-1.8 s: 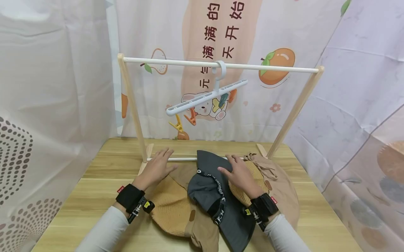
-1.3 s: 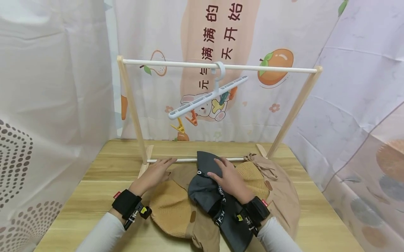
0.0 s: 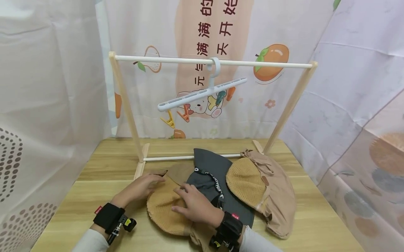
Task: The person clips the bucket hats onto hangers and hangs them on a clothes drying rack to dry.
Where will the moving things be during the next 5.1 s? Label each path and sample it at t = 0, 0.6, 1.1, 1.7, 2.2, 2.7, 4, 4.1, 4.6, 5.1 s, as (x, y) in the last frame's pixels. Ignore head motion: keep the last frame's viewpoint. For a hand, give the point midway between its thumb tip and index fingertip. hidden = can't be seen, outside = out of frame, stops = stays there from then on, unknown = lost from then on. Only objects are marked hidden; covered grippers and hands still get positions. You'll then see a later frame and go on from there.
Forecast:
straw bucket hat with khaki brim: (175, 202) (173, 200) (174, 200) (174, 199) (173, 199) (173, 199) (173, 188) (173, 187) (174, 188) (179, 190)
left hand: (162, 186) (159, 191) (162, 207) (161, 207) (160, 205) (162, 204) (162, 182) (162, 180) (165, 171) (166, 162)
right hand: (175, 202) (166, 224) (167, 236) (167, 238) (168, 239) (168, 232) (167, 205) (168, 203) (172, 194) (175, 186)

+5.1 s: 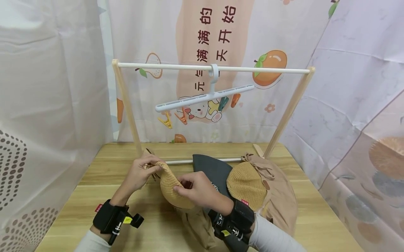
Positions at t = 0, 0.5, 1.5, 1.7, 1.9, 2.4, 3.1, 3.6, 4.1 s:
straw bucket hat with khaki brim: (179, 194) (181, 185) (187, 177) (189, 174) (190, 174) (194, 168) (200, 163) (208, 158) (211, 154)
left hand: (166, 166) (164, 155) (173, 145) (175, 144) (176, 145) (183, 144) (195, 140) (202, 136) (206, 131)
right hand: (176, 190) (178, 177) (192, 163) (195, 160) (194, 160) (196, 154) (207, 148) (214, 142) (218, 138)

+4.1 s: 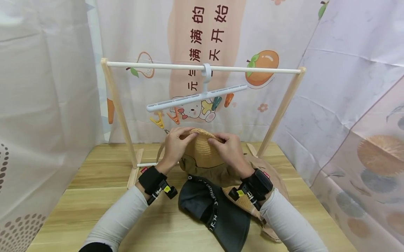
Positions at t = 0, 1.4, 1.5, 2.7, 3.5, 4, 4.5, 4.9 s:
straw bucket hat with khaki brim: (205, 155) (216, 148) (217, 149) (226, 142) (227, 143) (227, 143) (229, 145) (229, 147)
left hand: (199, 131) (205, 123) (205, 123) (213, 113) (222, 117) (223, 117) (224, 118) (225, 122)
right hand: (212, 138) (226, 132) (227, 131) (238, 125) (234, 125) (234, 127) (234, 129) (232, 129)

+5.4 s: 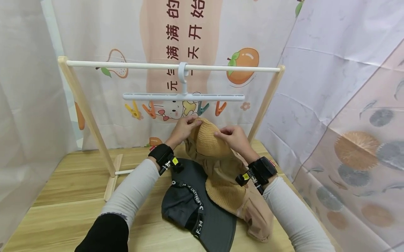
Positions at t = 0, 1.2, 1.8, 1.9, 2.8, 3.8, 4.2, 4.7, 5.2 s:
straw bucket hat with khaki brim: (211, 148) (214, 146) (210, 146) (210, 146) (211, 146) (208, 145) (210, 144) (208, 143) (206, 140)
pale blue hanger with colored clips: (184, 97) (184, 97) (185, 97) (184, 98) (182, 99) (176, 98) (172, 98) stops
right hand: (218, 133) (223, 111) (221, 108) (220, 110) (213, 115) (214, 119) (220, 126) (220, 133) (219, 130)

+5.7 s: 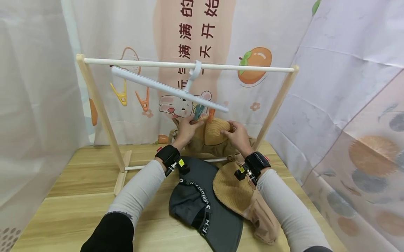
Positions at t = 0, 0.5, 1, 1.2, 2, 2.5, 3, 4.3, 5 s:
straw bucket hat with khaki brim: (213, 138) (199, 137) (197, 133) (197, 134) (197, 138) stops
dark gray bucket hat with lettered band: (206, 202) (206, 202) (206, 202) (206, 202) (206, 202) (206, 202) (206, 202) (197, 201) (196, 201)
left hand: (205, 120) (193, 119) (185, 128) (183, 133) (189, 154) (185, 171) (177, 182) (181, 198) (179, 201)
right hand: (226, 127) (219, 126) (220, 132) (221, 137) (213, 159) (205, 175) (203, 185) (194, 209) (194, 211)

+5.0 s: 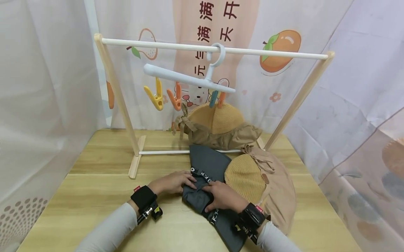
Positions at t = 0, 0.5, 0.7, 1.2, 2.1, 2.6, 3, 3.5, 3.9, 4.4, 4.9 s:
dark gray bucket hat with lettered band: (210, 192) (209, 190) (208, 190) (208, 189) (209, 191) (209, 193) (209, 193) (212, 192) (214, 192) (213, 186) (209, 180)
left hand: (192, 190) (193, 193) (193, 193) (194, 192) (199, 194) (199, 193) (196, 187) (199, 183) (203, 178) (203, 166) (200, 158)
right hand: (207, 202) (207, 204) (207, 205) (207, 207) (212, 206) (211, 204) (214, 200) (215, 196) (216, 193) (217, 186) (213, 177)

